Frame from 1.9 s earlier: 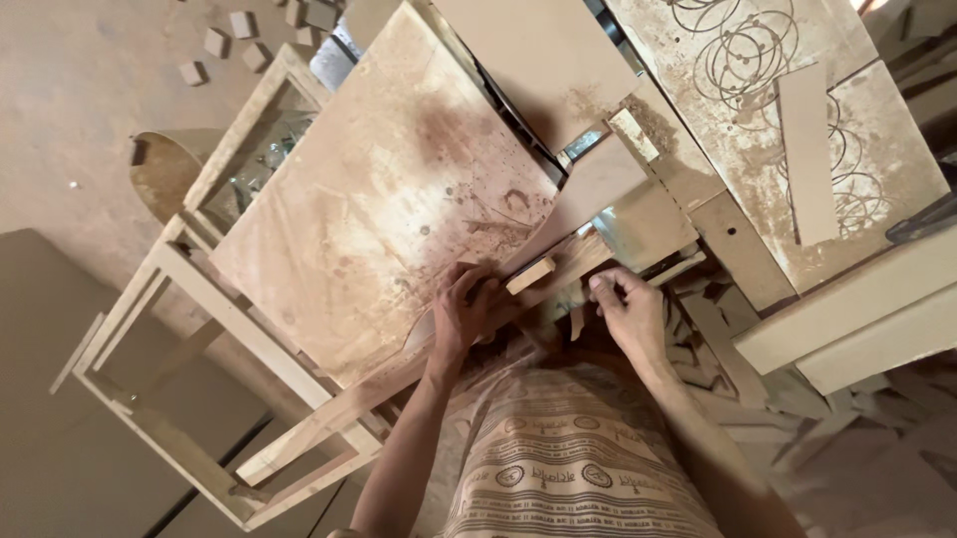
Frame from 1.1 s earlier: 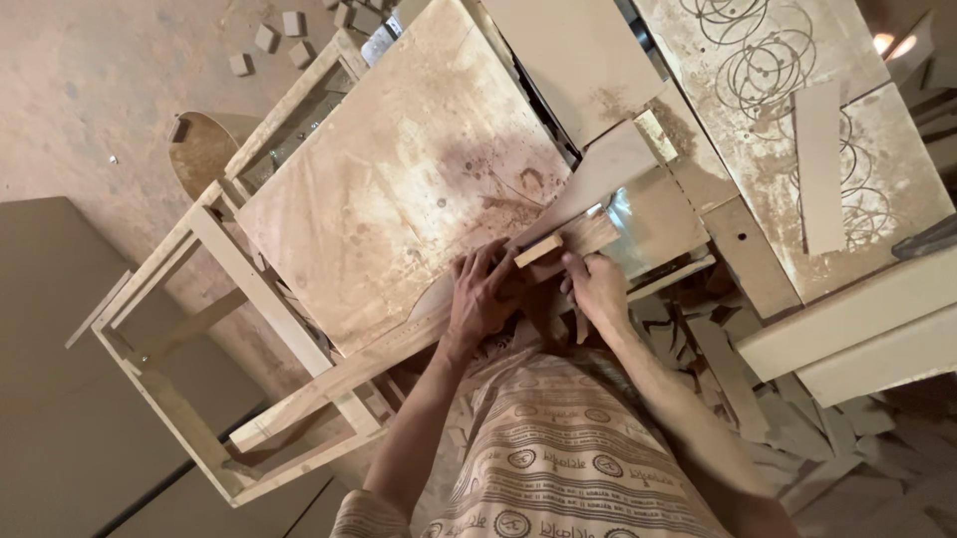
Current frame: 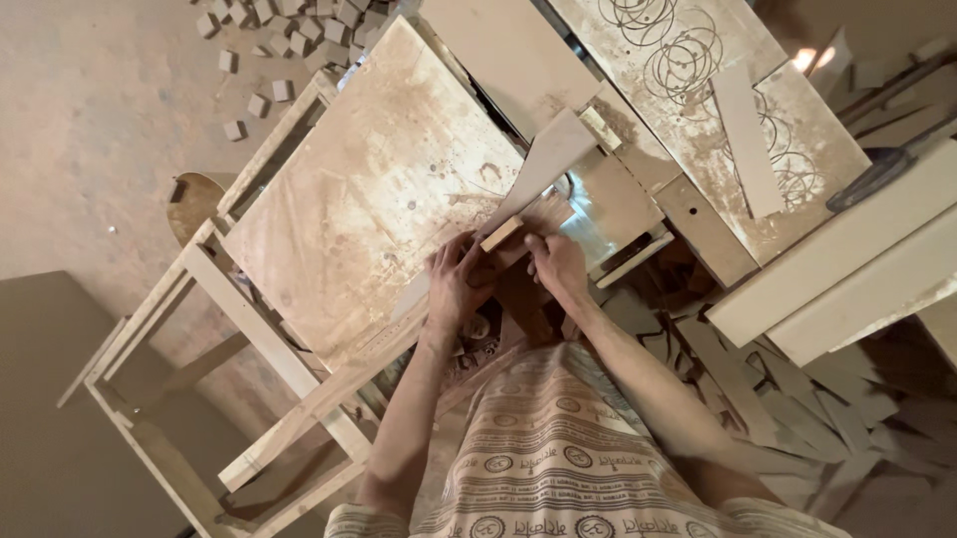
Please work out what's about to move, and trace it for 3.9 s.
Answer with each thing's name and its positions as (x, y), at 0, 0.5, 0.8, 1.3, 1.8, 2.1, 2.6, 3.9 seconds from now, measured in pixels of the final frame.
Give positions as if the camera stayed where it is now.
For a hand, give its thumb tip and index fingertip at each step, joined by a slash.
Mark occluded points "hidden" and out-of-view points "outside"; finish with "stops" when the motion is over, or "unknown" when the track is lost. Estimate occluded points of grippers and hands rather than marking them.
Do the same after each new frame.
sliding saw table with wooden fence: (381, 202) (358, 187) (328, 168) (378, 238) (375, 226) stops
curved wooden piece: (501, 214) (480, 195) (445, 173) (484, 245) (486, 247) (481, 250) (446, 222) hidden
thin flat wooden push stick: (748, 142) (748, 142) (748, 142) (748, 142) (606, 69) (520, 46) hidden hidden
rectangular wooden board: (830, 251) (830, 251) (830, 251) (830, 251) (830, 251) (830, 251) (830, 251) (852, 256)
left hand: (491, 286)/(481, 237) (476, 264)/(464, 213) (454, 226)/(438, 178) (506, 294)/(478, 242) (460, 285)/(444, 269) (454, 285)/(440, 262) (423, 289)/(409, 270) (758, 325)/(760, 290)
right hand: (529, 236)/(533, 263) (508, 209)/(512, 242) (475, 176)/(481, 208) (745, 164)/(773, 156) (671, 50)/(671, 53) (563, 1)/(569, 3) (728, 124)/(734, 103) (838, 311)/(862, 311)

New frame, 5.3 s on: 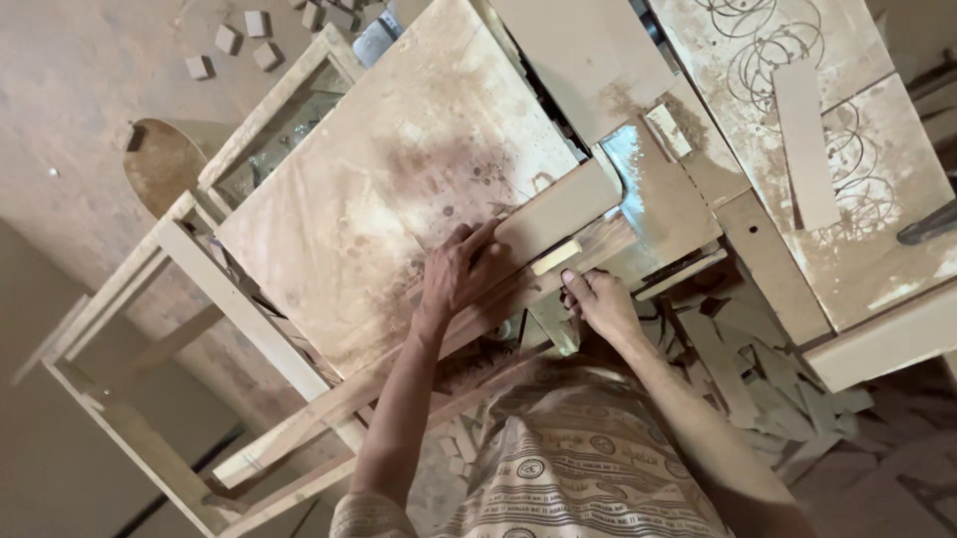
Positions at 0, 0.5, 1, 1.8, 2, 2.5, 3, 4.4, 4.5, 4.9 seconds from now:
sliding saw table with wooden fence: (401, 194) (398, 184) (400, 184) (400, 198) (403, 201) (401, 198) (337, 122) (333, 124) (338, 134) (403, 196)
rectangular wooden board: (531, 229) (531, 227) (529, 229) (527, 227) (533, 228) (570, 200) (483, 118) (489, 111) (490, 128) (533, 215)
left hand: (495, 249)/(494, 220) (500, 247)/(490, 217) (502, 244)/(491, 216) (492, 243)/(483, 218) (489, 252)/(487, 224) (519, 224)/(517, 199) (464, 138)/(453, 108) (474, 134)/(471, 103) (479, 149)/(468, 118) (506, 223)/(496, 202)
right hand: (566, 275)/(571, 300) (560, 269)/(563, 297) (559, 268)/(561, 296) (562, 253)/(563, 280) (567, 263)/(568, 288) (562, 260)/(569, 287) (507, 173)/(520, 204) (506, 174)/(516, 204) (513, 182)/(523, 210) (565, 254)/(570, 278)

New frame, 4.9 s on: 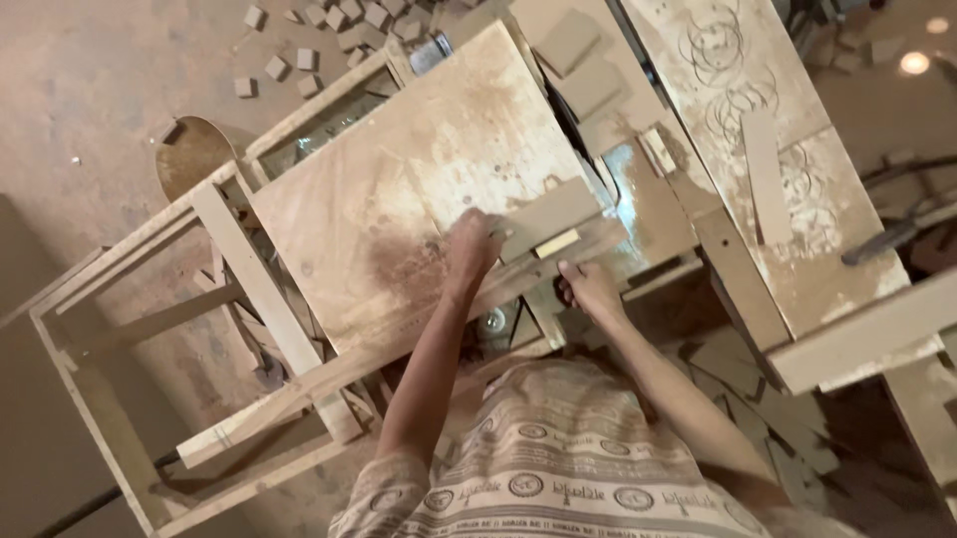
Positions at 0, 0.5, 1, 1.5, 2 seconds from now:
sliding saw table with wooden fence: (426, 191) (414, 190) (377, 127) (409, 204) (414, 212)
thin flat wooden push stick: (766, 176) (766, 176) (766, 176) (766, 176) (748, 106)
rectangular wooden board: (538, 218) (592, 187) (530, 119) (580, 206) (530, 217)
left hand: (514, 224)/(507, 206) (572, 199)/(556, 185) (534, 118)/(524, 111) (574, 209)/(563, 188) (529, 229)/(514, 217)
right hand: (561, 261)/(563, 286) (558, 257)/(558, 281) (518, 182)/(522, 211) (696, 226)/(700, 232) (802, 126)/(811, 127)

